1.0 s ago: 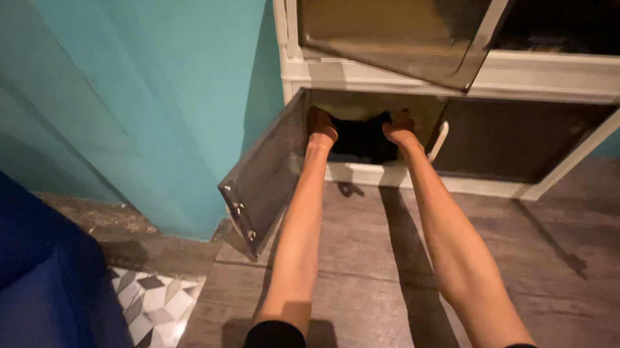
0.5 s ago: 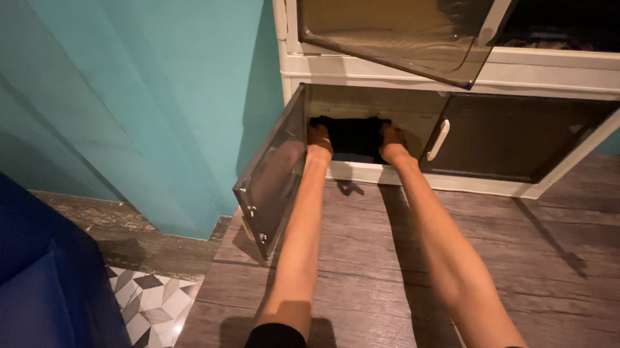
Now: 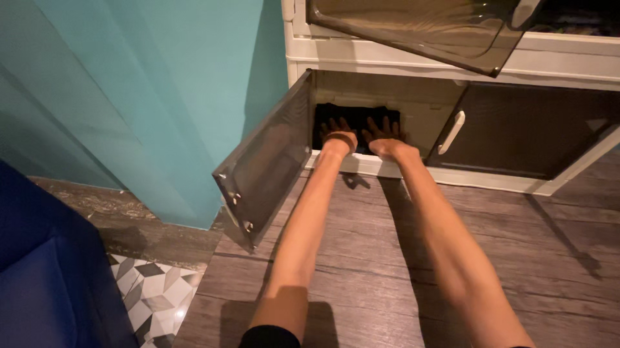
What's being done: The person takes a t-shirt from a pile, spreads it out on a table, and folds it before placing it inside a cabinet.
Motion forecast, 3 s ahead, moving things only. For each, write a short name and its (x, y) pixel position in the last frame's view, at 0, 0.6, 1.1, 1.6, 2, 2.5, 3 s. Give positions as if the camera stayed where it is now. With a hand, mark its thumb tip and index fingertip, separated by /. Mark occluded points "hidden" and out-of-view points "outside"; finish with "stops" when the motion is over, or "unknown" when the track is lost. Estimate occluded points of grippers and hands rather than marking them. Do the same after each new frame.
folded black t-shirt: (357, 126) (358, 126) (362, 127) (354, 122) (360, 106) (363, 102) (373, 130)
left hand: (355, 131)/(342, 115) (352, 125)/(330, 109) (358, 127)/(333, 103) (354, 128)/(347, 119) (358, 120)/(354, 115) (360, 119)/(354, 110) (387, 244)/(373, 210)
right hand: (366, 137)/(372, 121) (365, 135)/(375, 122) (367, 136)/(376, 123) (366, 120)/(374, 102) (367, 116)/(371, 116) (374, 117)/(380, 114) (407, 235)/(402, 216)

